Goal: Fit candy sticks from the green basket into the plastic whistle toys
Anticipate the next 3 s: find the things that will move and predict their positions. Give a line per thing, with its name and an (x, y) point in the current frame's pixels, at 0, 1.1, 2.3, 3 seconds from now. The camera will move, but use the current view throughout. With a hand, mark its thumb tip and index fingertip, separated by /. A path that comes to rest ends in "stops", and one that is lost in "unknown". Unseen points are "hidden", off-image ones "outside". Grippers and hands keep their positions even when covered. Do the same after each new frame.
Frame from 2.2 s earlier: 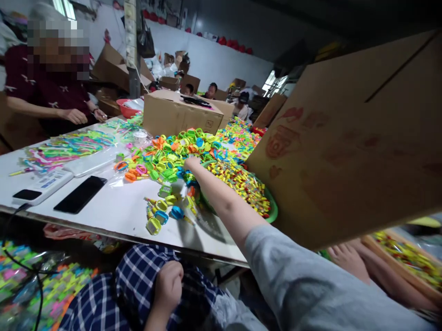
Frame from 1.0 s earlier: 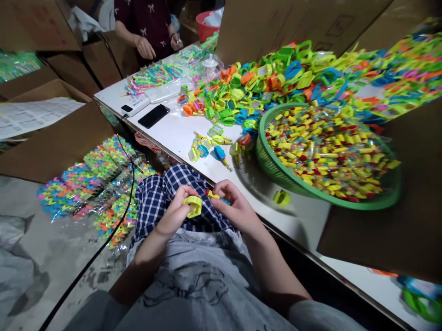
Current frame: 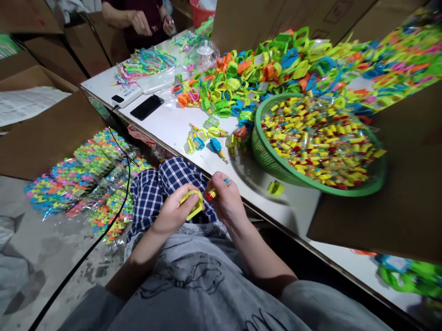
candy stick with yellow and red cap: (215, 191) (211, 189) (212, 194) (224, 206)
left hand: (202, 193)/(200, 195) (200, 202)/(195, 186) (200, 201)/(199, 193) (215, 211)/(206, 208)
right hand: (211, 173)/(215, 188) (210, 183)/(208, 184) (211, 179)/(203, 186) (227, 192)/(208, 201)

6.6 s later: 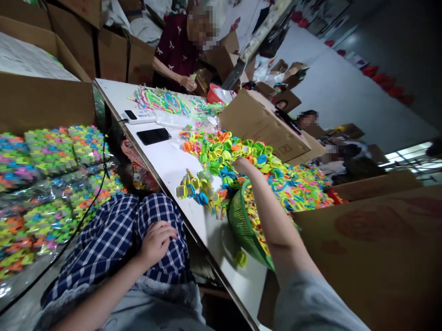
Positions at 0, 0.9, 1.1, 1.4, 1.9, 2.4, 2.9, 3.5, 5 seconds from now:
yellow plastic whistle toy: hidden (176, 233) (179, 243) (186, 256) (190, 258) (193, 260) (202, 272) (214, 285) hidden
candy stick with yellow and red cap: hidden (205, 248) (213, 252) (216, 253) (223, 260) (217, 255) (227, 270) (238, 279) hidden
left hand: (169, 233)/(177, 237) (177, 234)/(176, 217) (183, 239)/(179, 228) (193, 250)/(187, 241) (205, 265)/(196, 247) (206, 268)/(197, 255) (218, 273)/(209, 268) (228, 281)/(219, 279) (190, 214)/(190, 216)

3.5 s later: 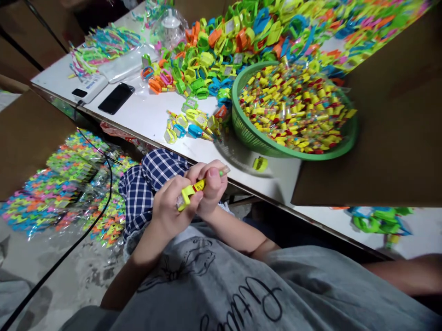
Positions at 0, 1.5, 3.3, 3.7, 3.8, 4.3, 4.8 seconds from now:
yellow plastic whistle toy: hidden hidden hidden hidden hidden (163, 165) (159, 196)
left hand: (199, 188)/(194, 190) (181, 155)/(185, 157) (180, 156)/(186, 159) (180, 157)/(185, 160) (180, 156)/(185, 159) (144, 158)/(154, 153) (145, 189)/(156, 189)
right hand: (209, 167)/(202, 180) (298, 100)/(306, 94) unknown

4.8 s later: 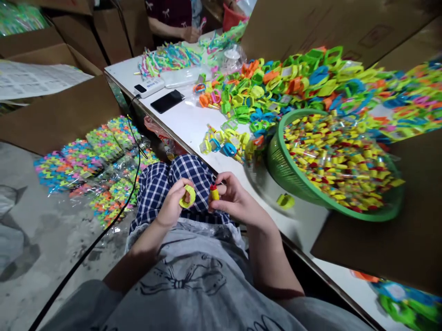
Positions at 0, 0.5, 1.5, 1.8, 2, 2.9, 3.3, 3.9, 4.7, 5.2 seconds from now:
yellow plastic whistle toy: (187, 196) (190, 196) (196, 200) (196, 200) (198, 200) (204, 203) (206, 201) (248, 146) hidden hidden
candy stick with yellow and red cap: (214, 194) (212, 190) (215, 192) (212, 193) (213, 191) (220, 196) (224, 197) hidden hidden hidden
left hand: (187, 185)/(191, 188) (195, 188)/(197, 192) (213, 197)/(201, 202) (214, 195)/(198, 202) (212, 194)/(199, 203) (216, 201)/(209, 208) (218, 202)/(213, 203) (198, 190)/(202, 181) (196, 194)/(203, 187) (196, 194)/(204, 189)
right hand: (210, 202)/(215, 186) (212, 186)/(211, 188) (214, 194)/(210, 192) (212, 194)/(209, 192) (211, 193)/(210, 192) (217, 187)/(215, 196) (229, 191)/(222, 194) (248, 156)/(250, 148) (316, 163)/(319, 164) (277, 102)/(273, 99)

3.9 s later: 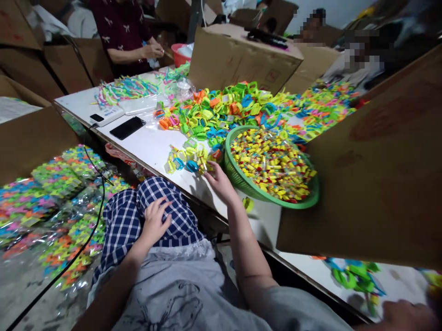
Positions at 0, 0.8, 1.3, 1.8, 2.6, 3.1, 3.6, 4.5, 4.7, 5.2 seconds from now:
green plastic whistle toy: hidden hidden hidden hidden (151, 215) (165, 214) (166, 215) (168, 225) (168, 227) (173, 238)
candy stick with yellow and red cap: hidden hidden hidden hidden hidden (179, 206) (180, 206) (185, 215) (186, 219) (192, 229)
left hand: (167, 213)/(170, 202) (166, 217)/(172, 209) (166, 218)/(173, 210) (165, 216)/(173, 210) (155, 212)/(155, 205) (174, 215)/(170, 209) (177, 217)/(173, 211) (179, 220)/(174, 224) (181, 222)/(175, 226) (188, 232)/(182, 235)
right hand: (204, 173)/(206, 165) (259, 170)/(262, 169) (220, 125)/(217, 123) unknown

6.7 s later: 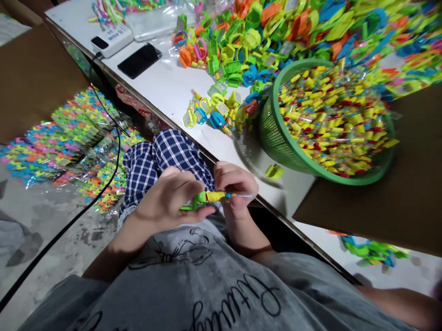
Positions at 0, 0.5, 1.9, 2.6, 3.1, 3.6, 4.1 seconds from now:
candy stick with yellow and red cap: (224, 196) (213, 200) hidden hidden hidden hidden hidden
left hand: (214, 208)/(203, 201) (205, 200)/(194, 199) (204, 139)/(211, 136) (202, 139)/(209, 137) (200, 141)/(209, 138) (204, 139)/(210, 134) (158, 132)/(165, 133)
right hand: (232, 199)/(215, 192) (211, 196)/(201, 199) (294, 115)/(299, 107) (309, 100)/(306, 93) unknown

